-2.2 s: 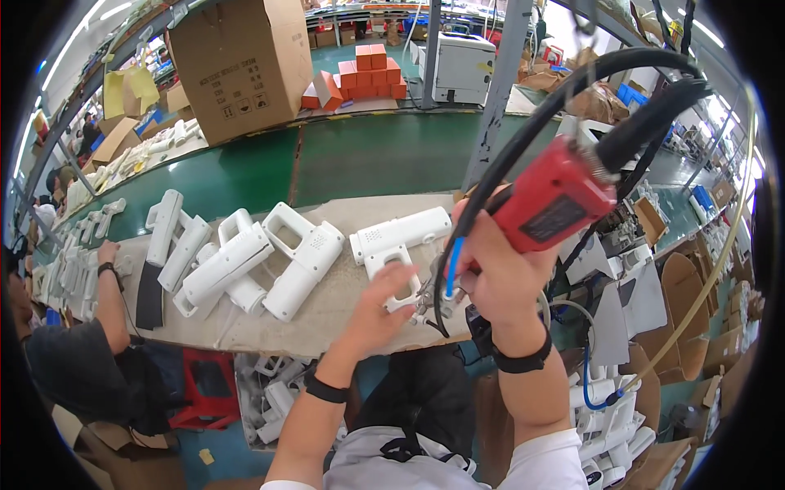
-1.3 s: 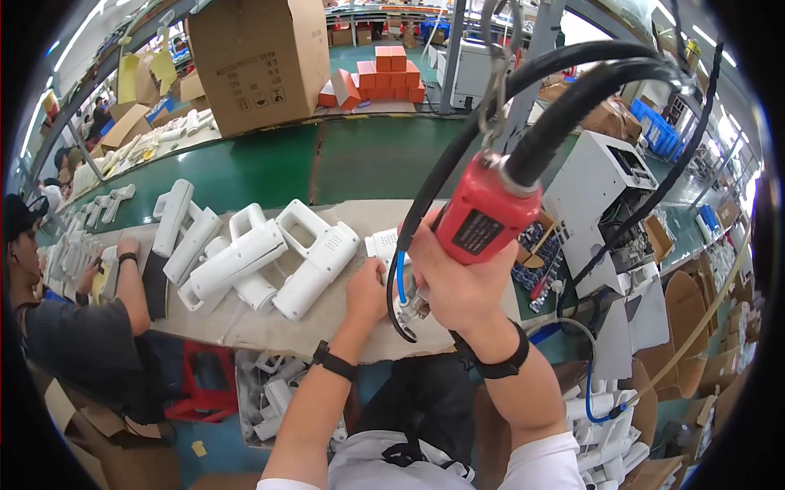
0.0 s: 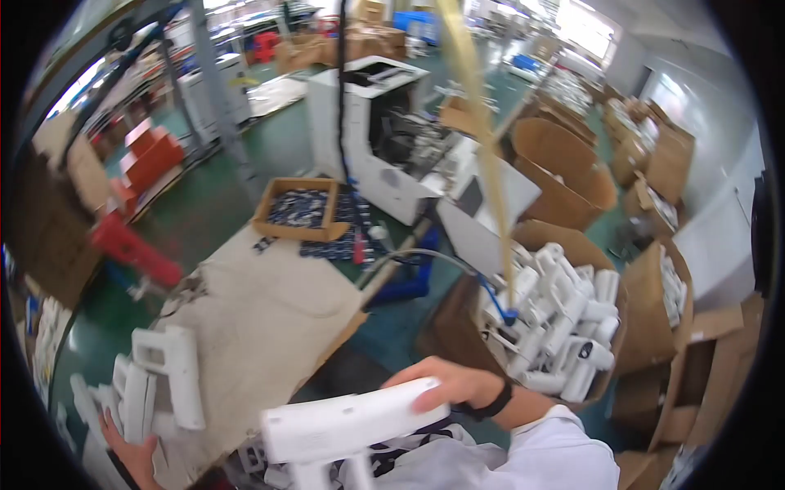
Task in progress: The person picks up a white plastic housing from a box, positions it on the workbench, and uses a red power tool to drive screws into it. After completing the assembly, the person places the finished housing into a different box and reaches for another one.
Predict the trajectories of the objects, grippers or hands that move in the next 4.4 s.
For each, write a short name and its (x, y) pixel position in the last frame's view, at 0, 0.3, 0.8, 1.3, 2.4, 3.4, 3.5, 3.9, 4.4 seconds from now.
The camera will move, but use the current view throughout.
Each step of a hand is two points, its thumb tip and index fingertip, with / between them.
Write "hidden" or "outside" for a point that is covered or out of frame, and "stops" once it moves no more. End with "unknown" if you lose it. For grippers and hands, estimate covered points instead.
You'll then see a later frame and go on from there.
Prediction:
red power screwdriver: (135, 251) (135, 251) (135, 251) (135, 251) (270, 194) (236, 212) (244, 213) (228, 226) (149, 239)
white plastic housing: (350, 426) (546, 331) (555, 263) hidden hidden hidden hidden hidden hidden
white plastic housing: (136, 402) (139, 398) (210, 404) (254, 363) (257, 348) (253, 348) (255, 347) (261, 336) (266, 338)
left hand: (153, 445)/(116, 413) (169, 421)/(145, 387) (233, 445)/(198, 428) (276, 415)/(241, 395) (307, 331)/(281, 314) (299, 318)/(277, 306) (301, 319)/(278, 305) (275, 354)/(240, 320) (282, 356)/(246, 333)
right hand: (420, 410)/(390, 392) (590, 348)/(574, 346) (572, 286)/(575, 282) (214, 346)/(215, 253) (252, 216)/(260, 213) (231, 231)/(239, 231) (232, 235)/(240, 236) (221, 246)/(226, 242) (160, 258)/(169, 264)

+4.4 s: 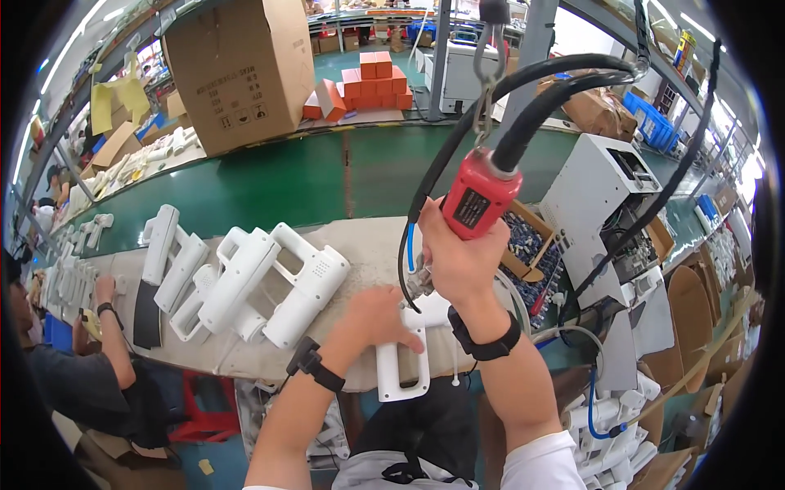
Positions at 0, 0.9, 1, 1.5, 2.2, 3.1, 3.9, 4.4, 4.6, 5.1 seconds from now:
red power screwdriver: (476, 198) (459, 234) (455, 239) (435, 185) (458, 212) (458, 218) (536, 248) (530, 266) (460, 265) (398, 269)
white plastic housing: (410, 318) (410, 316) (409, 306) (428, 307) (425, 307) (425, 307) (411, 259) (406, 261) (386, 259) (384, 259)
left hand: (418, 344)/(395, 302) (424, 321)/(405, 281) (419, 321)/(394, 279) (413, 332)/(380, 287) (414, 327)/(379, 281) (412, 331)/(376, 280) (405, 304)/(373, 267) (407, 302)/(378, 264) (404, 304)/(377, 267) (391, 295)/(372, 267)
right hand: (422, 205)/(425, 216) (418, 241)/(425, 249) (419, 241)/(425, 247) (382, 192)/(384, 202) (392, 217)/(396, 214) (400, 229)/(401, 232) (473, 246)/(474, 248) (437, 262)/(446, 259) (391, 273)/(398, 273) (361, 276)/(368, 269)

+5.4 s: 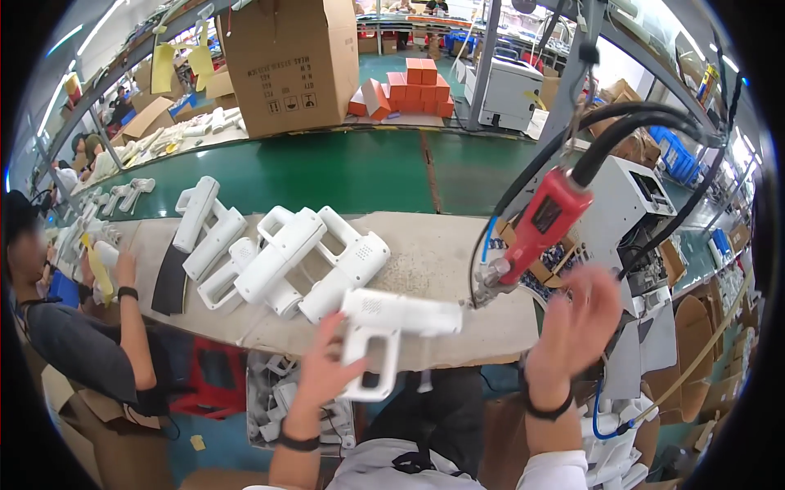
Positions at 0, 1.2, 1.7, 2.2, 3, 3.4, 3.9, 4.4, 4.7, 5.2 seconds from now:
red power screwdriver: (542, 223) (542, 223) (483, 193) (638, 266) (605, 240) (578, 240) (585, 246) (611, 223) (593, 204) (518, 191)
white plastic housing: (392, 321) (642, 408) hidden hidden hidden hidden hidden hidden hidden hidden
white plastic housing: (278, 255) (330, 305) (364, 299) (463, 323) (434, 311) (431, 309) (424, 305) (442, 303) (442, 301) (436, 307)
left hand: (368, 362)/(345, 314) (299, 352)/(287, 316) (339, 364)/(327, 334) (455, 400)/(458, 355) (482, 333)/(466, 307) (485, 329)/(468, 302) (474, 326)/(463, 293) (434, 335)/(421, 292) (439, 335)/(418, 293) (438, 335)/(425, 288)
right hand: (542, 292)/(572, 265) (607, 465)/(591, 466) (436, 222)/(450, 193) (587, 260)/(599, 245) (550, 235)/(552, 237) (532, 237)/(535, 241) (535, 242)/(538, 245) (545, 217)/(547, 221) (536, 200)/(538, 205) (467, 195)/(469, 203)

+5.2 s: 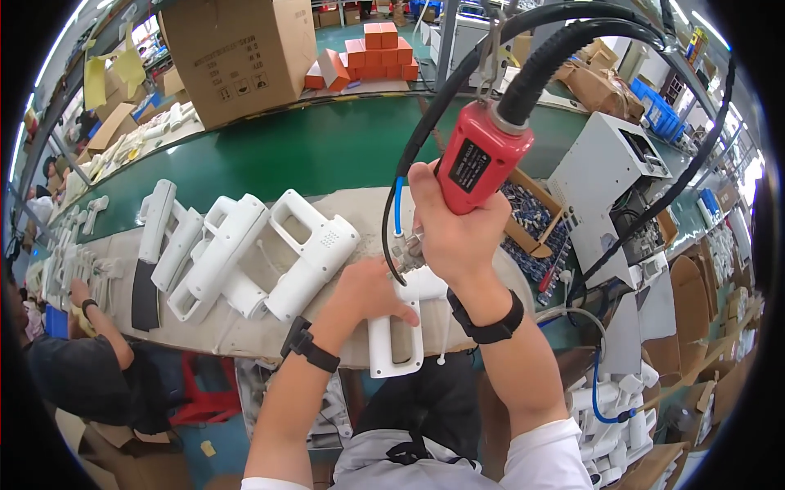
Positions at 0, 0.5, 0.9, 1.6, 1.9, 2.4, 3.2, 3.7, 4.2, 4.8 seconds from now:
red power screwdriver: (478, 159) (438, 176) (508, 191) (453, 155) (425, 156) (474, 179) (509, 180) (447, 213) (556, 233) (521, 253)
white plastic housing: (405, 294) (406, 292) (413, 281) (421, 285) (418, 286) (419, 289) (418, 286) (415, 278) (416, 244) (388, 245)
left hand: (413, 321)/(395, 269) (415, 317)/(388, 270) (420, 295)/(398, 255) (415, 305)/(380, 266) (414, 306)/(382, 279) (413, 300)/(380, 263) (415, 308)/(377, 255) (425, 310)/(390, 265) (412, 284)/(376, 241) (409, 282)/(379, 241)
right hand: (416, 168)/(421, 176) (399, 174)/(407, 186) (435, 199)/(442, 201) (388, 167)/(392, 175) (370, 169)/(376, 177) (383, 187)/(390, 190) (418, 195)/(425, 194) (398, 213)/(409, 219) (476, 234)/(484, 233) (429, 251)/(435, 249)

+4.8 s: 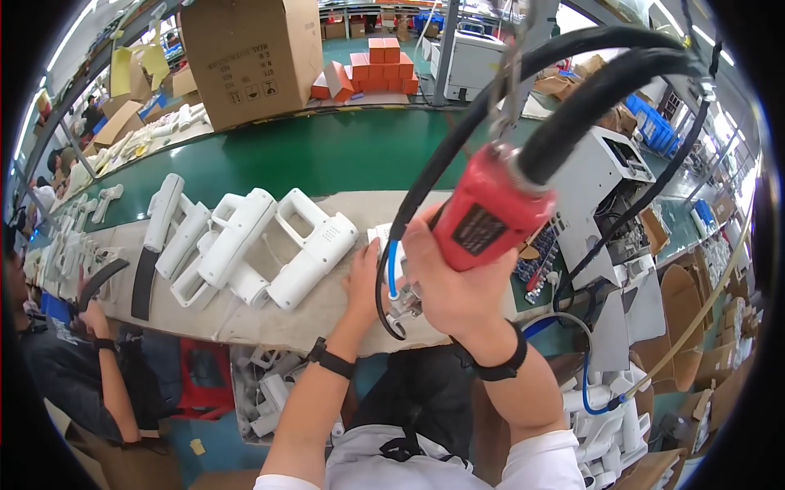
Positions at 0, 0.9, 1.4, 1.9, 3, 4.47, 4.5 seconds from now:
red power screwdriver: (487, 214) (506, 172) (506, 172) (506, 172) (614, 225) (597, 212) (602, 212)
white plastic housing: (384, 243) (358, 325) (514, 432) (613, 452) hidden hidden hidden
white plastic housing: (235, 238) (235, 238) (235, 238) hidden (408, 297) (382, 284) (383, 284)
left hand: (403, 278)/(375, 239) (323, 366)/(305, 319) (229, 277)/(213, 230) unknown
right hand: (416, 221)/(422, 221) (486, 303)/(514, 271) (562, 447)/(552, 427) (608, 458)/(597, 458) (562, 223)/(565, 215) (526, 203)/(530, 206) (527, 203)/(532, 207)

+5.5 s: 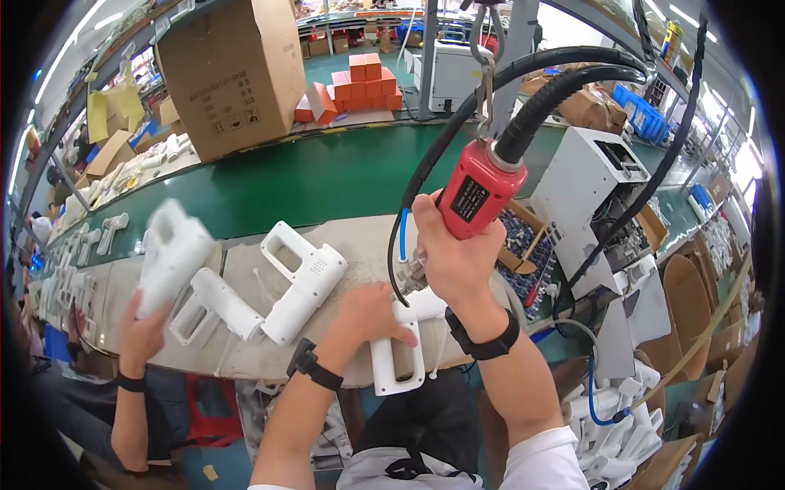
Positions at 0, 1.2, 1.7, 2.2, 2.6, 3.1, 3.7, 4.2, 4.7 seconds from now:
red power screwdriver: (477, 192) (505, 196) (498, 205) (501, 204) (501, 203) (446, 210) (499, 213) (484, 220) (424, 185)
left hand: (412, 340)/(386, 301) (411, 306)/(414, 294) (394, 314)/(407, 297) (398, 314)/(406, 293) (395, 309)/(398, 287) (414, 342)/(391, 297) (415, 326)/(390, 287) (404, 325)/(375, 285) (404, 325)/(373, 299)
right hand: (419, 200)/(424, 206) (450, 213)/(455, 212) (449, 229)/(454, 226) (448, 232)/(453, 229) (438, 228)/(447, 217) (403, 218)/(406, 222) (434, 223)/(441, 226) (416, 224)/(423, 228) (354, 197)/(359, 208)

